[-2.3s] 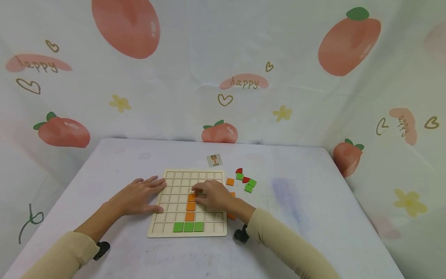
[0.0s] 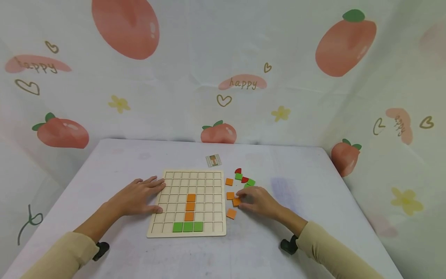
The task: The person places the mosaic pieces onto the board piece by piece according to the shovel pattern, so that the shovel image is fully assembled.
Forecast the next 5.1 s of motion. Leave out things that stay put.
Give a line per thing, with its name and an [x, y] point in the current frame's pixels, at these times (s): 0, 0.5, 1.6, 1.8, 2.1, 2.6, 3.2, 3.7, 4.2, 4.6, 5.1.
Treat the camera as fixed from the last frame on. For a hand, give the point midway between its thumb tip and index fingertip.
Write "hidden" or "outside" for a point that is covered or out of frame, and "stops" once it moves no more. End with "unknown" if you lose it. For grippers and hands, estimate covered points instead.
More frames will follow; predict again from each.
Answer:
orange square tile: [237, 201] [224, 193] [193, 187] stops
orange square tile: [230, 196] [230, 196] [230, 196] [230, 196] [230, 196] [230, 196] [230, 196] [230, 196] [229, 195] [228, 192] [218, 188]
right hand: [235, 203] [223, 194] [190, 188] [189, 189] [189, 189] [190, 188] [196, 189] [225, 195] [229, 196] [228, 192] [217, 188]

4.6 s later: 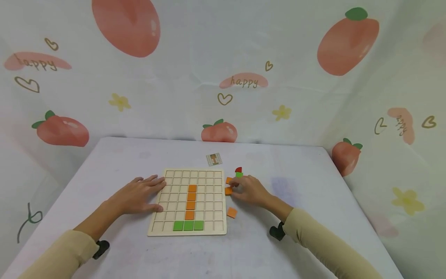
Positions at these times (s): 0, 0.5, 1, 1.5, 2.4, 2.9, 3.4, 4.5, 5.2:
orange square tile: [229, 191] [218, 187] [205, 188] [202, 188] stops
orange square tile: [231, 212] [231, 212] [231, 212] [231, 212] [231, 212] [231, 212] [232, 213] [230, 211] [225, 196]
right hand: [229, 191] [218, 187] [204, 188] [200, 188] [219, 194] [233, 210] [230, 213] [228, 212] [222, 197]

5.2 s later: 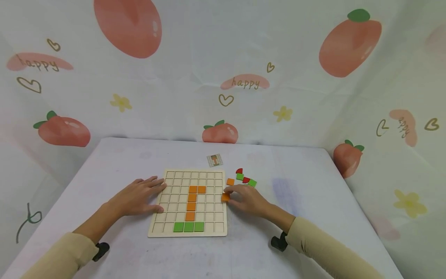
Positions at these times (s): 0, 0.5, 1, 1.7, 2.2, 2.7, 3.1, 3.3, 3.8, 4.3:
orange square tile: [226, 198] [210, 184] [199, 181] [194, 182] stops
right hand: [223, 199] [206, 185] [195, 180] [190, 182] [190, 180] [192, 180] [211, 180] [222, 181] [228, 182] [227, 180]

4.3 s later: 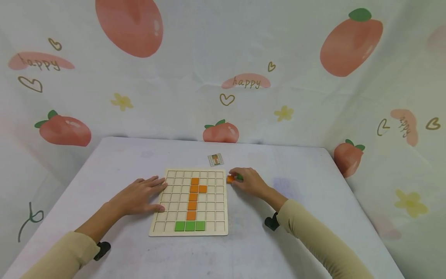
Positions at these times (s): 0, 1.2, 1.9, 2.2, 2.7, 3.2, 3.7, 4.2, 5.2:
orange square tile: [230, 179] [190, 186] [185, 189] stops
right hand: [228, 180] [187, 186] [182, 188] [182, 188] [182, 189] [196, 186] [236, 182] [252, 183] [250, 178]

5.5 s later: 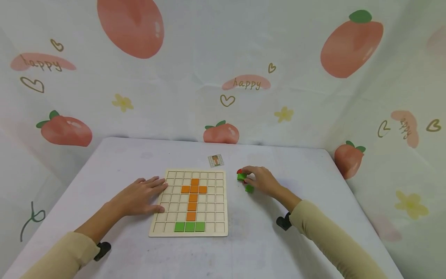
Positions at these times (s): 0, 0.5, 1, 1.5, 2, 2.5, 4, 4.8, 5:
green square tile: [242, 176] [220, 178] [207, 180] [204, 182] stops
green square tile: [249, 189] [249, 189] [249, 189] [249, 189] [249, 189] [249, 189] [250, 188] [244, 188] [238, 186]
right hand: [241, 178] [219, 177] [204, 181] [201, 182] [200, 181] [201, 180] [247, 191] [242, 189] [236, 186]

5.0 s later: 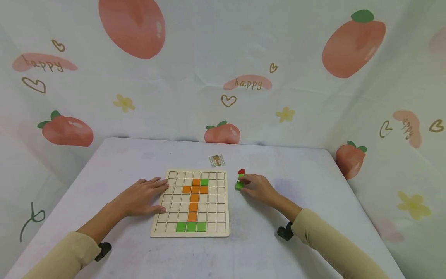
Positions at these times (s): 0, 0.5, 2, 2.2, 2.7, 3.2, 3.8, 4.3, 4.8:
green square tile: [239, 186] [219, 180] [197, 174] stops
right hand: [237, 186] [217, 179] [194, 174] [194, 174] [196, 173] [222, 175] [242, 177] [241, 177] [234, 176]

